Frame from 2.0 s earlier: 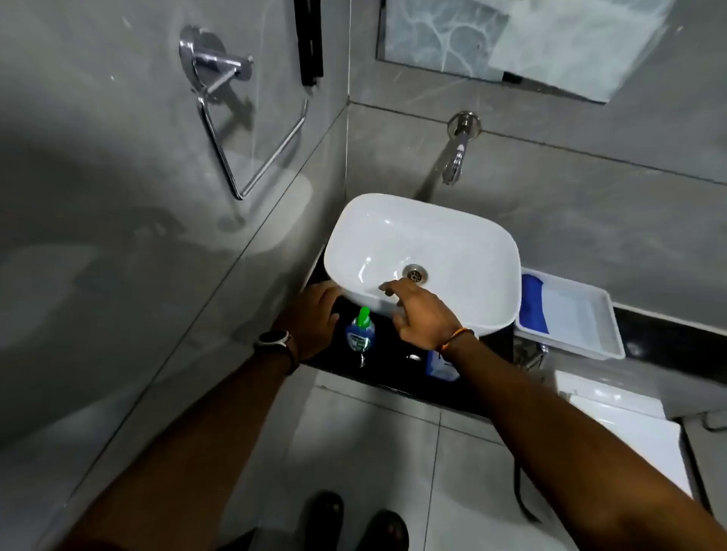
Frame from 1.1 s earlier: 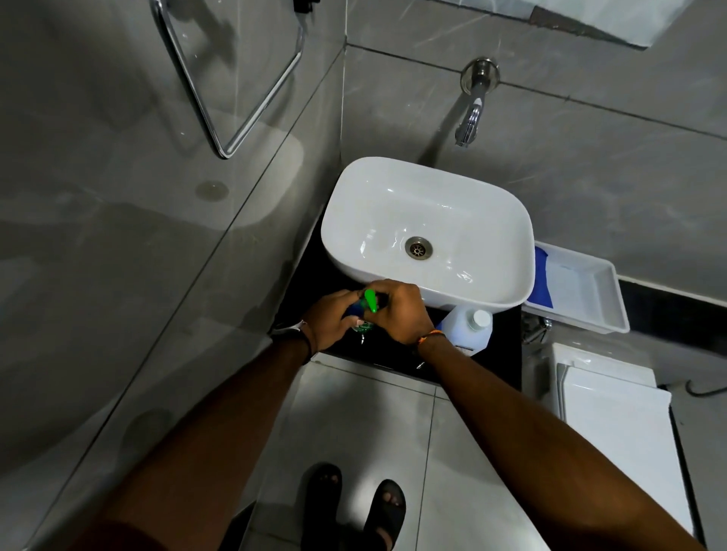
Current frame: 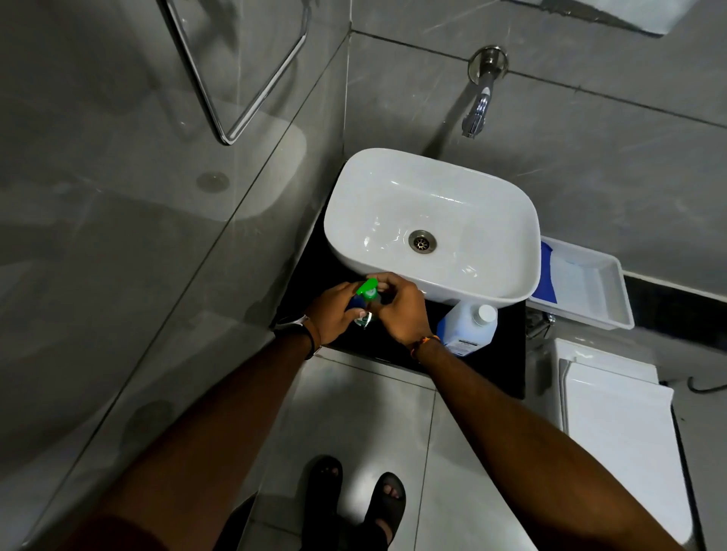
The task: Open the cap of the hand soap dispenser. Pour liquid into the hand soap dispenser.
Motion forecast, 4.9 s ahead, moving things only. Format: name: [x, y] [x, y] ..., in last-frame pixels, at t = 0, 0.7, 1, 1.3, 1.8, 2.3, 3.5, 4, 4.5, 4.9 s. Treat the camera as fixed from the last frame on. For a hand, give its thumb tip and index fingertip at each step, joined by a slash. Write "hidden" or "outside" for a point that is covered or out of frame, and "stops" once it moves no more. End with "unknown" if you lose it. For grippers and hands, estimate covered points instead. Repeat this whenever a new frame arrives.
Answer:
green pump cap with tube: [368, 290] [377, 289] [377, 283] [388, 247] [390, 282] hidden [447, 303] stops
translucent refill bottle: [468, 327] [468, 327] [468, 327] [468, 327] [468, 327] [468, 327] [468, 327] [495, 335] [488, 326] [486, 325]
left hand: [361, 311]/[363, 290] [359, 311]/[364, 294] [362, 312]/[365, 295] [362, 312]/[364, 289] [360, 315]/[367, 290] [360, 317]/[363, 293] [402, 374]/[392, 377] [474, 323]/[493, 305] [489, 325]/[491, 302] [475, 321]/[492, 299]
right hand: [367, 306]/[370, 284] [358, 308]/[372, 284] [365, 299]/[375, 286] [377, 263]/[385, 248] [390, 291]/[389, 279] [387, 310]/[380, 302] [475, 369]/[501, 324] [466, 345]/[484, 309] stops

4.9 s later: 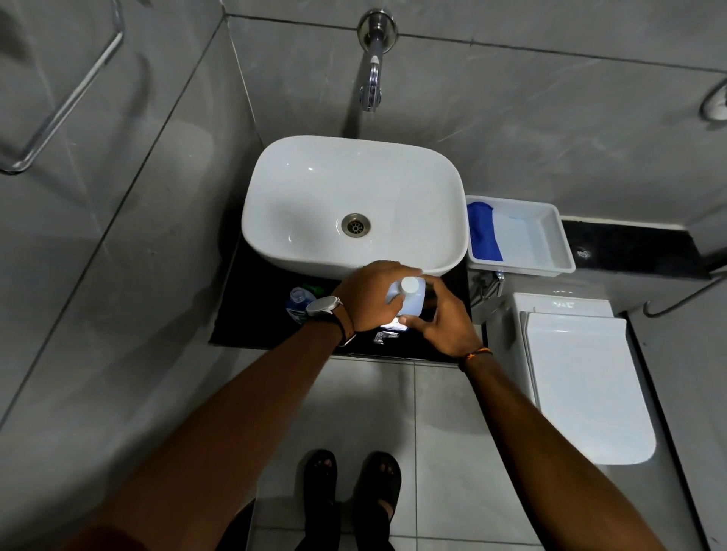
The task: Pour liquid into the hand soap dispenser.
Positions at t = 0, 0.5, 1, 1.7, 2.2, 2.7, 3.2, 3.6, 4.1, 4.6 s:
blue hand soap bottle: [300, 304] [300, 304] [300, 304] [300, 304] [300, 304] [298, 306] [322, 304] [353, 294] [352, 290] [359, 291]
translucent refill bottle: [408, 301] [410, 301] [408, 300] [409, 301] [409, 300] [407, 301] [417, 299] [421, 278] [423, 269] [425, 266]
small white screw cap: [409, 285] [413, 283] [370, 268] [367, 327] stops
left hand: [401, 298]/[414, 273] [406, 293]/[419, 271] [381, 275]/[372, 266] [369, 338]/[370, 316] [304, 344]/[292, 340] [307, 325]/[298, 294] [329, 323]/[319, 290] [363, 308]/[350, 276] [366, 304]/[354, 272] [373, 308]/[361, 277]
right hand: [398, 319]/[413, 280] [401, 320]/[415, 279] [404, 318]/[418, 279] [404, 319]/[423, 275] [417, 340]/[437, 297] [394, 325]/[417, 292] [405, 320]/[427, 280] [414, 306]/[433, 250] [416, 299]/[434, 236] [433, 300]/[433, 233]

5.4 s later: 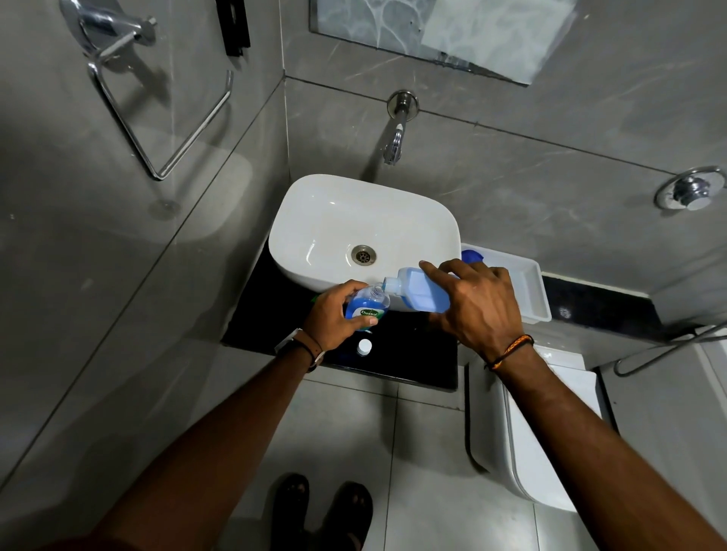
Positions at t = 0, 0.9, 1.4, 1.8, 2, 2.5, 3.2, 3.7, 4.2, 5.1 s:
blue hand soap bottle: [367, 306] [369, 304] [371, 303] [370, 303] [370, 301] [368, 302] [361, 301] [361, 301] [356, 298] [354, 297]
translucent refill bottle: [423, 291] [425, 291] [425, 290] [423, 290] [422, 290] [420, 290] [413, 288] [411, 289] [405, 285] [402, 283]
left hand: [376, 320]/[367, 293] [380, 319]/[371, 294] [380, 318]/[370, 292] [380, 317]/[370, 292] [379, 317]/[369, 291] [377, 318]/[367, 292] [371, 317]/[361, 291] [370, 318]/[360, 293] [365, 314]/[356, 289] [362, 312]/[353, 286]
right hand: [429, 317]/[429, 261] [427, 314]/[430, 260] [425, 314]/[429, 260] [426, 315]/[429, 262] [427, 315]/[428, 263] [422, 314]/[424, 263] [412, 316]/[417, 261] [410, 314]/[415, 262] [407, 310]/[409, 260] [404, 308]/[406, 258]

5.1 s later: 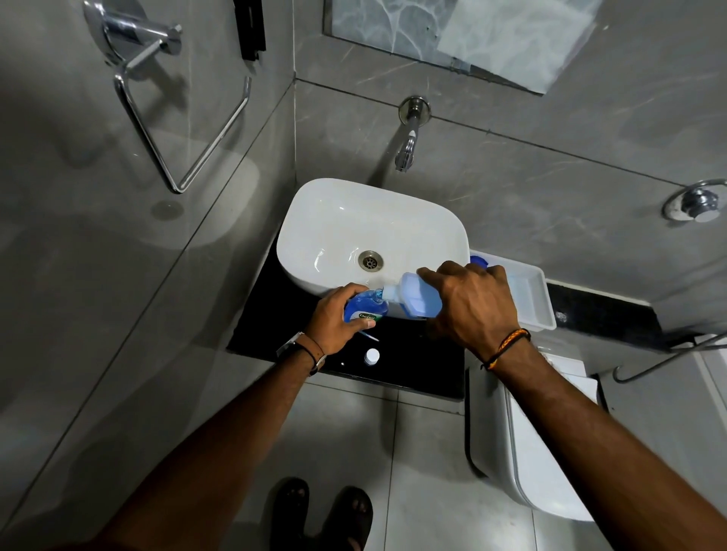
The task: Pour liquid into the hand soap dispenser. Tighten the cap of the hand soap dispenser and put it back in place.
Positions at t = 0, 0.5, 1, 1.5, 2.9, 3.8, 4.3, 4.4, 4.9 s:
blue hand soap bottle: [366, 307] [364, 307] [367, 306] [368, 306] [347, 310] [309, 328] stops
translucent refill bottle: [417, 295] [415, 296] [418, 296] [420, 296] [425, 328] [428, 338] stops
left hand: [374, 323]/[365, 296] [372, 323]/[363, 296] [376, 324]/[368, 297] [377, 323]/[368, 297] [352, 322]/[344, 294] [311, 344]/[304, 320] stops
right hand: [420, 322]/[422, 270] [417, 317]/[418, 267] [419, 319]/[420, 267] [419, 321]/[420, 265] [416, 346]/[438, 314] [425, 362]/[440, 330] [422, 379]/[450, 360] [408, 385]/[429, 380] [334, 327]/[332, 313]

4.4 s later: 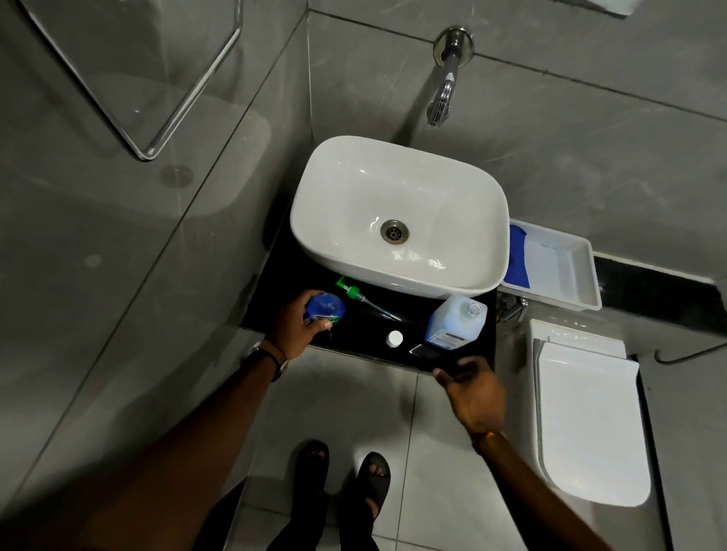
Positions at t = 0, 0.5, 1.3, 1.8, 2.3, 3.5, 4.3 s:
green pump cap with tube: [352, 292] [345, 286] [379, 242] [343, 269] [326, 292] stops
right hand: [433, 372]/[456, 367] [352, 305]/[351, 290] [368, 253]/[378, 243] [336, 284]/[339, 265] [323, 309]/[329, 295] [326, 303]/[329, 286] [329, 309]/[327, 281]

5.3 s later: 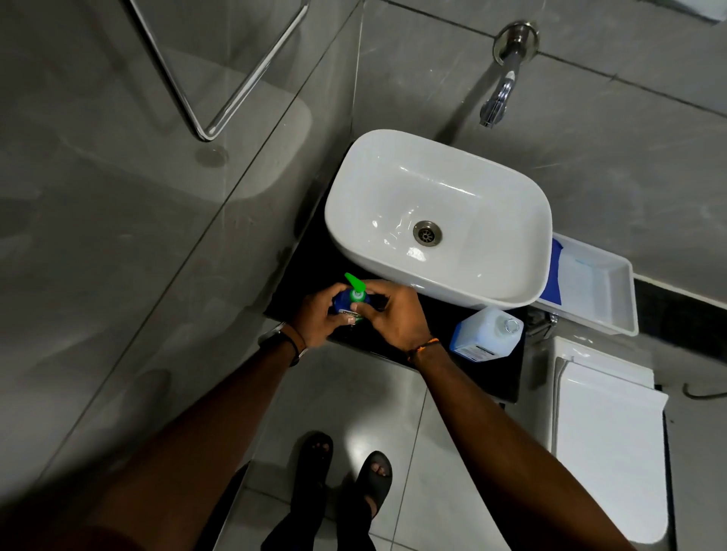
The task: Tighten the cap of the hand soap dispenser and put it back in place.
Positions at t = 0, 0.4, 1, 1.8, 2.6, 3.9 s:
blue hand soap bottle: [349, 303] [347, 303] [351, 305] [347, 306] [316, 289] [290, 268]
green pump cap with tube: [358, 290] [358, 289] [356, 293] [356, 294] [316, 274] [288, 251]
left hand: [351, 321]/[349, 292] [350, 320]/[351, 290] [349, 318]/[351, 294] [349, 320]/[346, 289] [307, 306]/[298, 283] [404, 362]/[400, 334]
right hand: [353, 307]/[352, 284] [347, 306]/[352, 272] [368, 290]/[348, 288] [358, 302]/[345, 287] [326, 302]/[325, 277] [454, 410]/[466, 405]

